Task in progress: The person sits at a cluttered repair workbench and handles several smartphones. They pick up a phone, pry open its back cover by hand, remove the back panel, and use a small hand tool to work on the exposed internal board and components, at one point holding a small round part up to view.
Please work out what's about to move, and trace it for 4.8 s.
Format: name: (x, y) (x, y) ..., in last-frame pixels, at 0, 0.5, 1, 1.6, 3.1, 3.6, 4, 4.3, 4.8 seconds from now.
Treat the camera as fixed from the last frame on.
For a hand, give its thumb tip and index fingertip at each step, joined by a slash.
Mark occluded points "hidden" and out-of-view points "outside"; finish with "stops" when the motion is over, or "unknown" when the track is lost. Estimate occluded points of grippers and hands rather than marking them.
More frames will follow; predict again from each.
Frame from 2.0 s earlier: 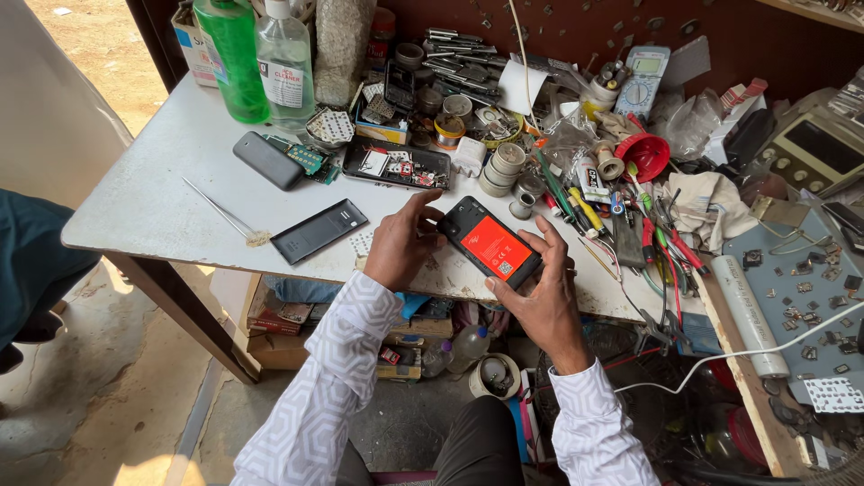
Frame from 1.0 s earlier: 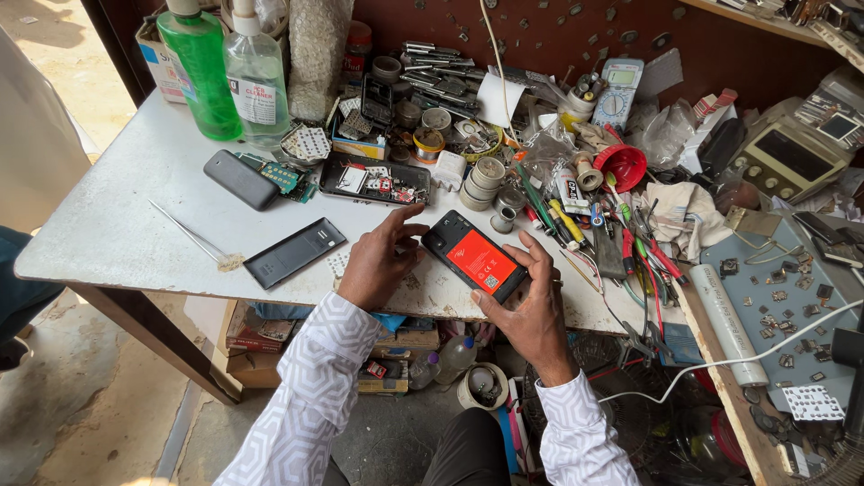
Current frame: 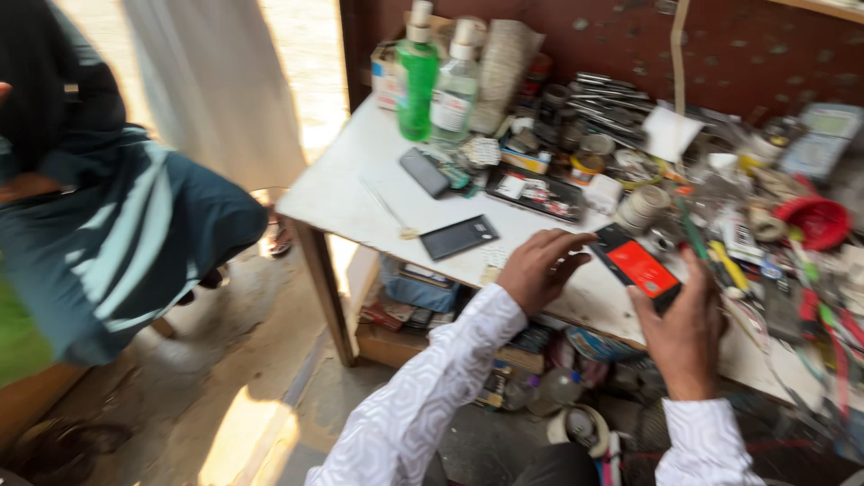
metal tweezers: (387, 207) (387, 207) (387, 207) (387, 207) hidden (386, 215) (439, 165) (573, 227) (714, 287)
small dark grey phone back panel: (459, 238) (459, 238) (459, 238) (465, 214) (470, 226) (457, 213) (437, 203) stops
grey feature phone: (424, 173) (424, 173) (424, 173) (424, 173) (452, 165) (445, 159) stops
left hand: (590, 260)/(596, 233) (539, 244)/(542, 212) (549, 292)/(557, 268) (553, 302)/(548, 270) (466, 176)/(473, 139) (389, 219)/(399, 201) (432, 189)/(429, 185) (563, 254)/(560, 256) (579, 228)/(580, 226)
right hand: (630, 290)/(692, 245) (473, 251)/(471, 235) (549, 266)/(539, 237) (496, 239)/(505, 234) (488, 250)/(502, 249) (467, 234)/(481, 234) (473, 202)/(483, 172) (574, 267)/(584, 237) (711, 309)/(720, 300)

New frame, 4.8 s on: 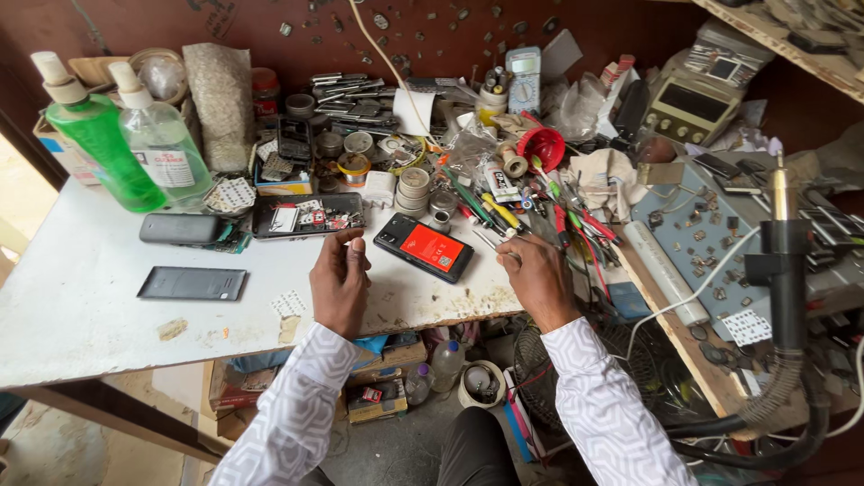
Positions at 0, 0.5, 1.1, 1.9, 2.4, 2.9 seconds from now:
black smartphone with red battery: (424, 247) (421, 244) (408, 221) (355, 240) (364, 249) (353, 247)
black smartphone back cover: hidden hidden (405, 256) (419, 245) (423, 259) (389, 276)
metal tweezers: (487, 242) (496, 251) (508, 263) stops
left hand: (359, 241)/(363, 235) (356, 238)/(356, 228) (357, 237)/(360, 218) (340, 232)/(323, 204) (348, 229)/(343, 215) (335, 223)/(310, 207)
right hand: (499, 257)/(502, 246) (429, 278)/(446, 216) (421, 257)/(451, 208) (420, 276)/(449, 214) (414, 301)/(458, 235) (359, 321)/(410, 248)

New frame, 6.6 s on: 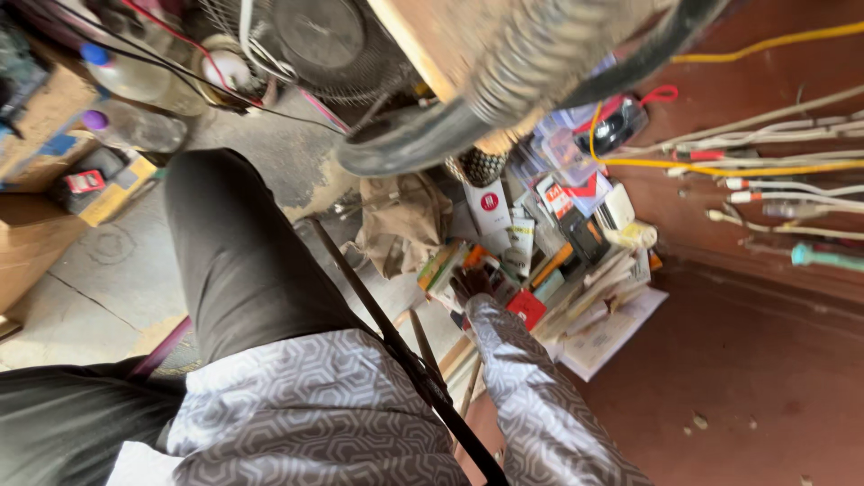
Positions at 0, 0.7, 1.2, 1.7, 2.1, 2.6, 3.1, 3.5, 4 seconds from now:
right hand: (453, 284)/(452, 274) (305, 269)/(299, 258) unknown

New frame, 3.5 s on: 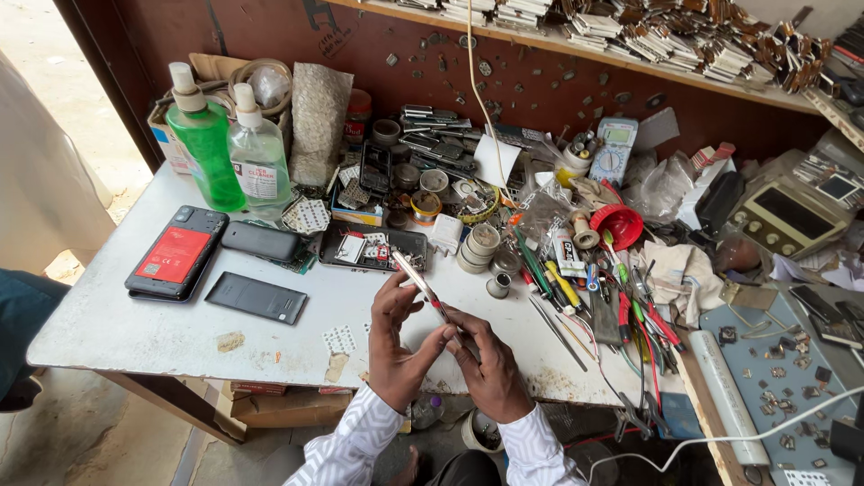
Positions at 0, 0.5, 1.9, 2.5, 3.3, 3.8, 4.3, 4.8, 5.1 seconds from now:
rose-gold and white smartphone: (427, 293) (419, 302) (413, 303) (402, 297) (405, 298) (408, 299) (407, 301) (410, 303) (415, 305)
thin flat metal pry tool: (575, 335) (575, 335) (575, 335) (575, 335) (556, 323) (545, 317) (551, 346) (563, 377) (576, 381)
left hand: (450, 331)/(408, 283) (443, 329)/(384, 268) (431, 340)/(383, 264) (423, 341)/(374, 263) (427, 341)/(378, 264) stops
right hand: (451, 345)/(454, 310) (457, 345)/(457, 313) (453, 357)/(445, 328) (563, 362)/(592, 321) (560, 367)/(572, 313) (575, 368)/(577, 301) (531, 402)/(579, 340) (563, 423)/(573, 386) (571, 411)/(575, 384)

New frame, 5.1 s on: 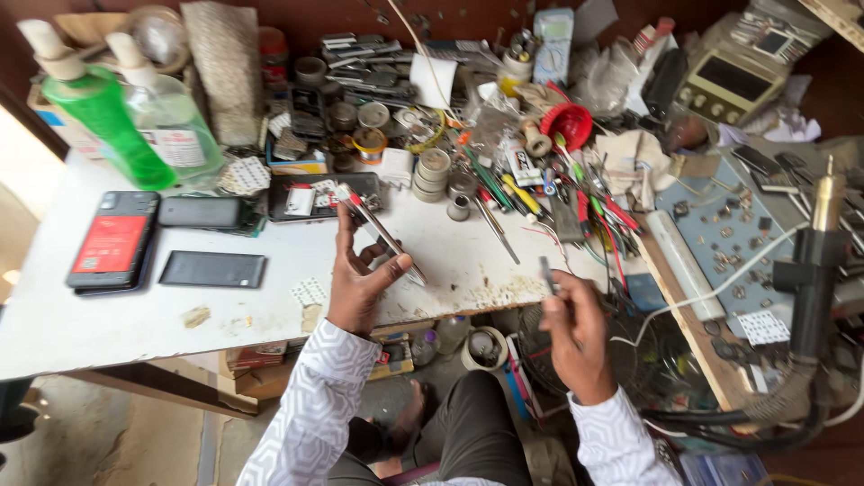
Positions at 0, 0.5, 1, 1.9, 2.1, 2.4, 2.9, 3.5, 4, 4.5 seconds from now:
rose-gold and white smartphone: (382, 236) (335, 210) (329, 207) (327, 237) (328, 234) (336, 238) stops
thin flat metal pry tool: (547, 275) (396, 241) (381, 236) (378, 252) hidden hidden hidden hidden hidden hidden
left hand: (405, 264)/(344, 206) (344, 222)/(284, 184) (358, 224)/(278, 178) (366, 251)/(256, 212) (366, 252)/(265, 208) (368, 255)/(283, 205) (382, 259)/(298, 207) stops
right hand: (545, 301)/(545, 276) (399, 249)/(394, 231) (387, 248)/(384, 226) (382, 264)/(382, 240) (382, 266)/(381, 240) (390, 272)/(383, 246) (405, 277)/(396, 254) (373, 248)/(372, 223) (371, 252)/(371, 230) (368, 257)/(370, 231)

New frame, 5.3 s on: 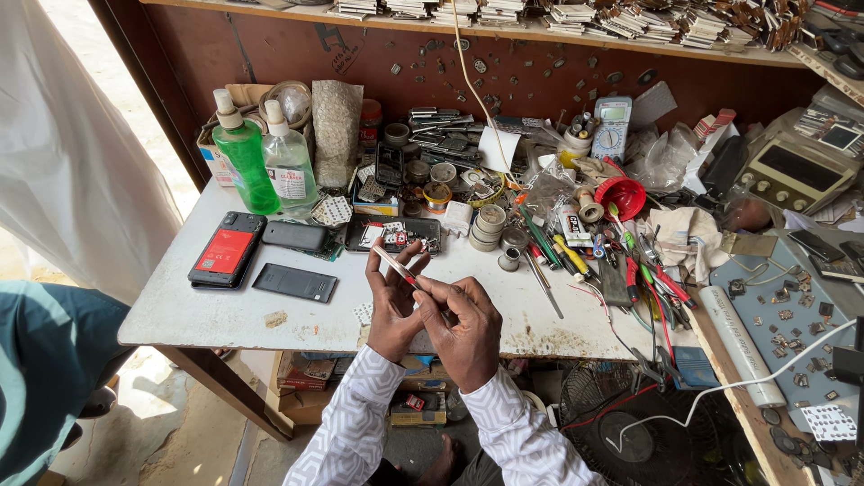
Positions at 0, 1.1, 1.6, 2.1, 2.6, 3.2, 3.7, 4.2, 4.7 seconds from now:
left hand: (438, 301)/(379, 238) (433, 290)/(365, 247) (436, 293)/(362, 253) (429, 295)/(359, 246) (408, 281)/(373, 237) (389, 288)/(378, 241) (376, 285)/(376, 244) (331, 268)/(375, 239) (337, 263)/(380, 235)
right hand: (421, 295)/(423, 275) (423, 296)/(429, 277) (427, 294)/(432, 277) (471, 288)/(474, 275) (446, 313)/(443, 299) (437, 310)/(439, 298) (428, 321)/(430, 304) (417, 332)/(430, 302) (415, 335)/(430, 302)

